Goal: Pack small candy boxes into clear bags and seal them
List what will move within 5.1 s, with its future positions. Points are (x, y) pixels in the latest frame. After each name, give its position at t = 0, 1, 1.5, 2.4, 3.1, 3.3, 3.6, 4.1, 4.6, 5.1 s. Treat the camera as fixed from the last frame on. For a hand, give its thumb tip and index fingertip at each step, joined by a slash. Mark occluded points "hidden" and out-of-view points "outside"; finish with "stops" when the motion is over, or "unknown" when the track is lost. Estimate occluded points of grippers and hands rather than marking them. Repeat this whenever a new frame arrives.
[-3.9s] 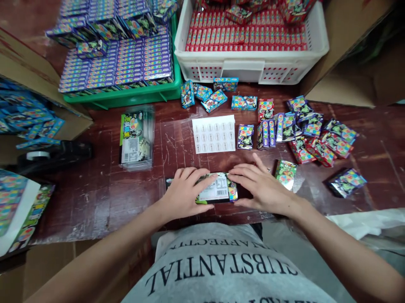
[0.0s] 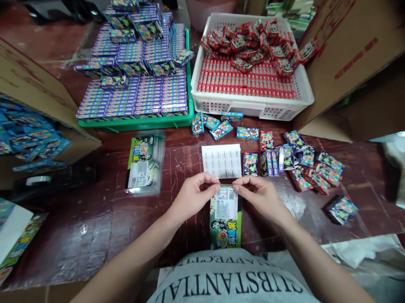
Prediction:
clear bag with green printed card: (225, 217) (218, 207) (218, 207) (218, 207) (218, 207) (218, 207) (218, 207) (219, 216) stops
white sticker sheet: (221, 161) (221, 156) (221, 152) (211, 152) (208, 155) (208, 156) (201, 152) stops
left hand: (220, 186)/(219, 185) (214, 146)/(214, 134) (207, 139)/(202, 128) (202, 142)/(199, 142) (196, 139)/(194, 146) (198, 139)/(196, 146) (197, 156)/(186, 141) (212, 180)/(213, 184) (218, 191)/(224, 189) (219, 191)/(219, 189)
right hand: (236, 186)/(235, 187) (227, 153)/(227, 148) (226, 138)/(227, 137) (225, 139)/(226, 141) (232, 130)/(230, 131) (222, 135)/(219, 120) (232, 150)/(233, 125) (240, 172)/(240, 148) (232, 190)/(227, 161) (228, 189)/(224, 166)

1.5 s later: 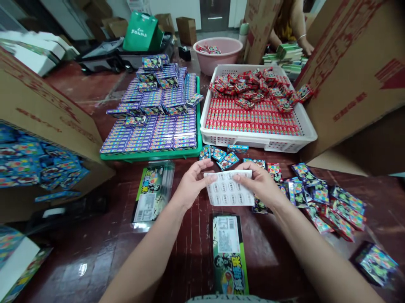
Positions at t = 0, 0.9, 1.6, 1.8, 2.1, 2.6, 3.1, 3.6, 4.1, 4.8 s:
clear bag with green printed card: (229, 255) (229, 255) (229, 255) (229, 255) (229, 255) (231, 268) (235, 274) (234, 270) (218, 208) (242, 274)
white sticker sheet: (230, 188) (220, 187) (217, 189) (216, 190) (209, 184) stops
left hand: (216, 177)/(212, 163) (212, 180)/(209, 178) (206, 176)/(203, 181) (208, 176)/(205, 180) (207, 192)/(196, 176) (222, 221)/(223, 224) (229, 237)/(235, 234) (229, 235)/(229, 232) (193, 219)/(181, 200) (235, 249)/(234, 236)
right hand: (236, 177)/(236, 174) (234, 178)/(235, 178) (241, 170)/(239, 171) (232, 174)/(229, 159) (242, 191)/(242, 165) (252, 217)/(250, 189) (244, 238)/(237, 203) (238, 233)/(234, 209) (272, 240)/(296, 212) (261, 247)/(271, 218)

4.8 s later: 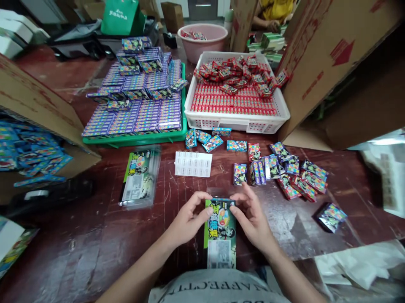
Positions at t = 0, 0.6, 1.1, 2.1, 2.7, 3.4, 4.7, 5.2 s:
clear bag with green printed card: (220, 233) (224, 236) (226, 235) (162, 242) (80, 232) stops
clear bag with green printed card: (138, 176) (138, 176) (138, 176) (138, 176) (133, 219) (206, 224) (211, 214) (211, 214)
purple candy box: (240, 174) (240, 174) (240, 174) (240, 174) (240, 174) (240, 174) hidden (246, 180)
left hand: (213, 212)/(213, 202) (222, 202)/(220, 202) (223, 213)/(223, 206) (146, 214)/(148, 209) (110, 197)/(123, 193) (215, 227)/(222, 197) (84, 161)/(84, 155) (110, 141)/(93, 130)
right hand: (236, 209)/(244, 184) (236, 205)/(246, 173) (247, 209)/(251, 175) (167, 204)/(162, 197) (144, 239)/(127, 236) (221, 215)/(222, 216) unknown

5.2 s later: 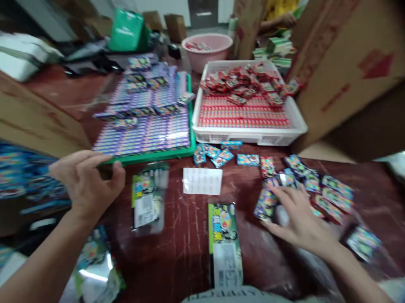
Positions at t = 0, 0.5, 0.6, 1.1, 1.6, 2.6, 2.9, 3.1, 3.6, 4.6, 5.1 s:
clear bag with green printed card: (225, 246) (225, 246) (225, 246) (225, 246) (225, 246) (225, 246) (225, 246) (225, 246) (225, 246) (225, 246) (231, 256)
blue candy box: (222, 157) (222, 157) (222, 157) (243, 187) (273, 231) (266, 233) (269, 240) hidden hidden (268, 242) (263, 233)
purple candy box: (266, 204) (250, 212) (254, 208) (268, 215) (308, 239) (274, 229) (276, 232) (278, 237) (278, 236) (279, 234) (276, 231)
red candy box: (328, 208) (328, 208) (328, 208) (328, 208) (328, 208) (333, 202) (301, 230) (300, 236) stops
green candy box: hidden hidden hidden hidden hidden hidden hidden hidden hidden (363, 280) (343, 272)
left hand: (123, 166)/(106, 157) (258, 231)/(267, 185) (263, 227)/(262, 182) (239, 161)/(241, 150) (290, 260)/(281, 211) (283, 249)/(282, 218) (288, 259)/(283, 220) (297, 262)/(289, 220) (297, 258)/(294, 232) (280, 268)/(295, 230) (225, 277)/(262, 283)
right hand: (268, 222)/(270, 191) (281, 207)/(283, 177) (278, 212)/(278, 181) (277, 232)/(274, 196) (328, 261)/(325, 234) (350, 219)/(342, 209) (307, 257)/(301, 249) (335, 186)/(327, 181) (333, 115)/(328, 114) (332, 281)/(331, 231) (312, 270)/(319, 233)

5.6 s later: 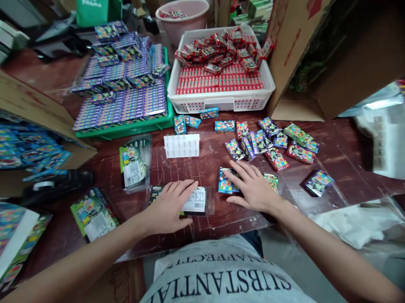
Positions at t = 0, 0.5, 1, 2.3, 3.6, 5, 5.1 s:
clear bag with green printed card: (179, 200) (185, 197) (192, 197) (196, 195) (200, 195) (203, 194) (204, 189)
blue candy box: (227, 180) (218, 193) hidden hidden hidden hidden hidden
purple candy box: (235, 187) (231, 197) (226, 194) (227, 193) hidden hidden hidden
red candy box: (253, 183) (247, 189) (240, 195) (236, 194) (232, 192) hidden hidden
green candy box: (271, 182) (271, 182) (271, 182) (271, 182) (256, 182) (230, 182) (221, 168)
left hand: (191, 215)/(199, 184) (197, 210)/(202, 182) (204, 210)/(211, 182) (211, 205)/(216, 178) (218, 209)/(221, 179) (217, 205)/(216, 175) (216, 197)/(207, 167)
right hand: (229, 200)/(225, 173) (219, 210)/(213, 185) (236, 207)/(226, 180) (232, 208)/(227, 180) (248, 212)/(251, 173) (239, 203)/(228, 175) (233, 196)/(230, 162)

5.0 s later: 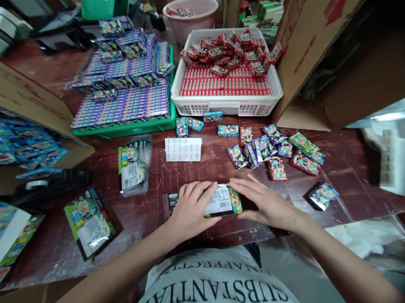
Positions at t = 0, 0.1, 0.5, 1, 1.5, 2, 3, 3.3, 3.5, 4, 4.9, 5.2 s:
clear bag with green printed card: (202, 202) (203, 197) (206, 213) (195, 208) (193, 207) (191, 206) (190, 204) (191, 199) (193, 202) (191, 206) (193, 206) (186, 205)
green candy box: (235, 199) (226, 183) hidden hidden hidden hidden hidden hidden hidden hidden hidden hidden
left hand: (217, 217)/(218, 185) (217, 208)/(209, 176) (204, 191)/(202, 174) (190, 176)/(192, 177) (190, 176)/(194, 177) (189, 178)/(192, 177) (188, 180)/(187, 180) (188, 180)/(188, 179) (189, 179)/(189, 178) (186, 180)/(187, 178) (190, 179)/(194, 179) (181, 179)/(185, 181)
right hand: (241, 217)/(231, 186) (235, 209)/(233, 173) (223, 184)/(217, 179) (213, 180)/(214, 174) (207, 181)/(205, 181) (201, 175)/(204, 177) (179, 139)/(178, 135) (177, 146)/(179, 148) (180, 159)/(180, 161) (191, 139)/(192, 141) (199, 177)/(199, 173) (189, 169)/(186, 166)

